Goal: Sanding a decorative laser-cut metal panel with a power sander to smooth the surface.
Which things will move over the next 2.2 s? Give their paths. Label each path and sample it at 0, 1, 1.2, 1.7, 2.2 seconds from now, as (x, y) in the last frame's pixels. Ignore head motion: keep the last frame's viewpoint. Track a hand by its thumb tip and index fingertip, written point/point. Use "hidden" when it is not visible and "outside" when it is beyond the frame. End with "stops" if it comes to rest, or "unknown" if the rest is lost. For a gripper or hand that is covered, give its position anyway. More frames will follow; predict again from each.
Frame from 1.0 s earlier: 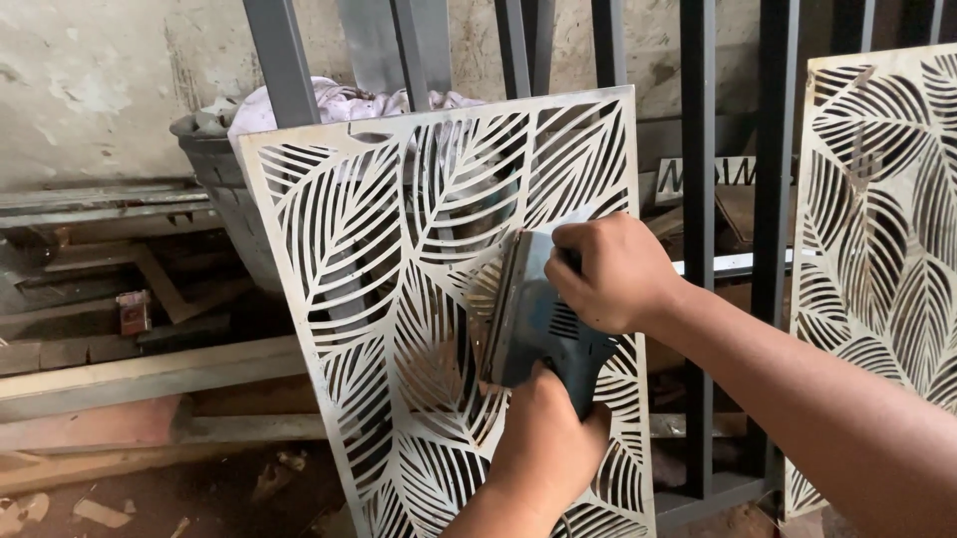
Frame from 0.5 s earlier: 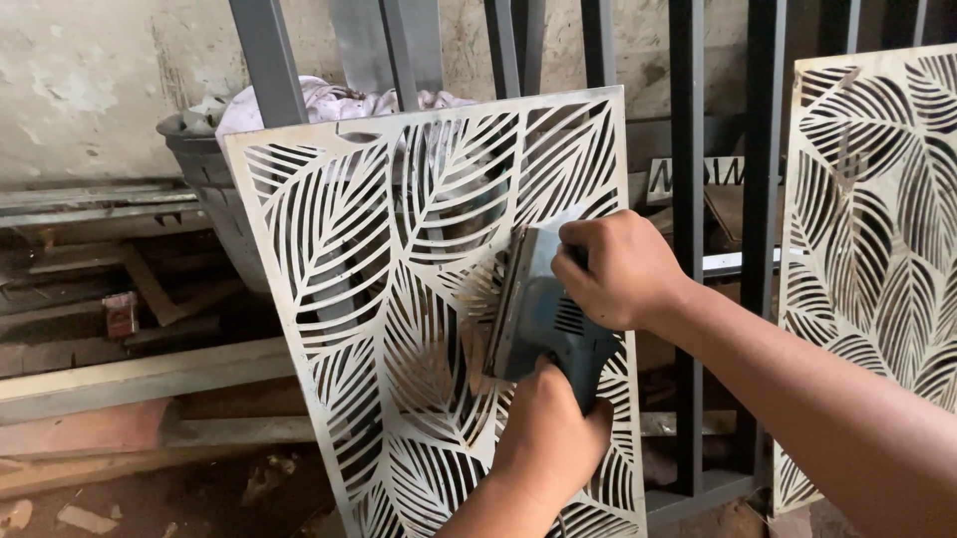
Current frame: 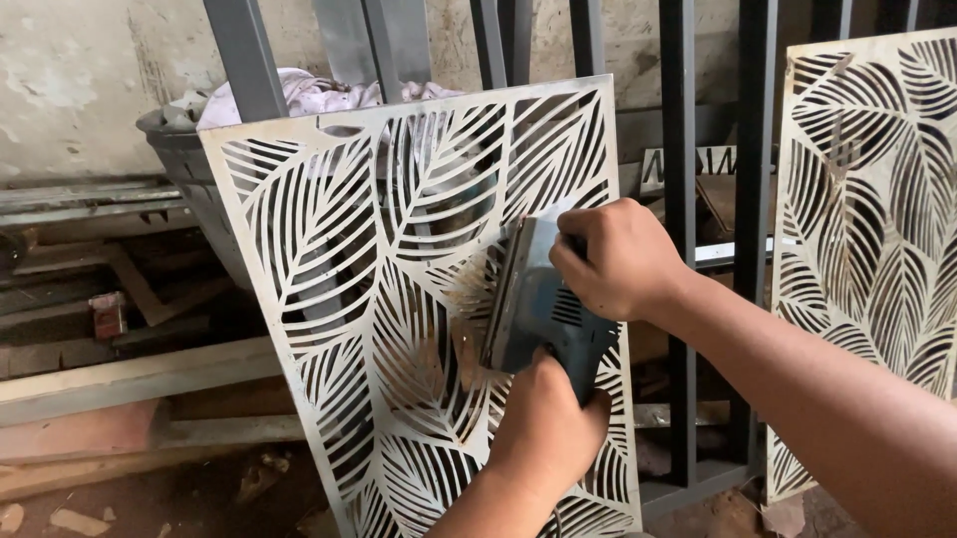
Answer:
blue-gray electric power sander: (547, 303) (529, 314) (543, 307) (556, 301) (520, 322)
left hand: (596, 391)/(569, 382) (577, 403)/(554, 390) (589, 396)/(565, 388) (599, 395)/(576, 384) (567, 412)/(542, 406)
right hand: (560, 243)/(600, 265) (534, 257)/(573, 272) (551, 250)/(590, 268) (566, 245)/(602, 265) (525, 266)/(560, 280)

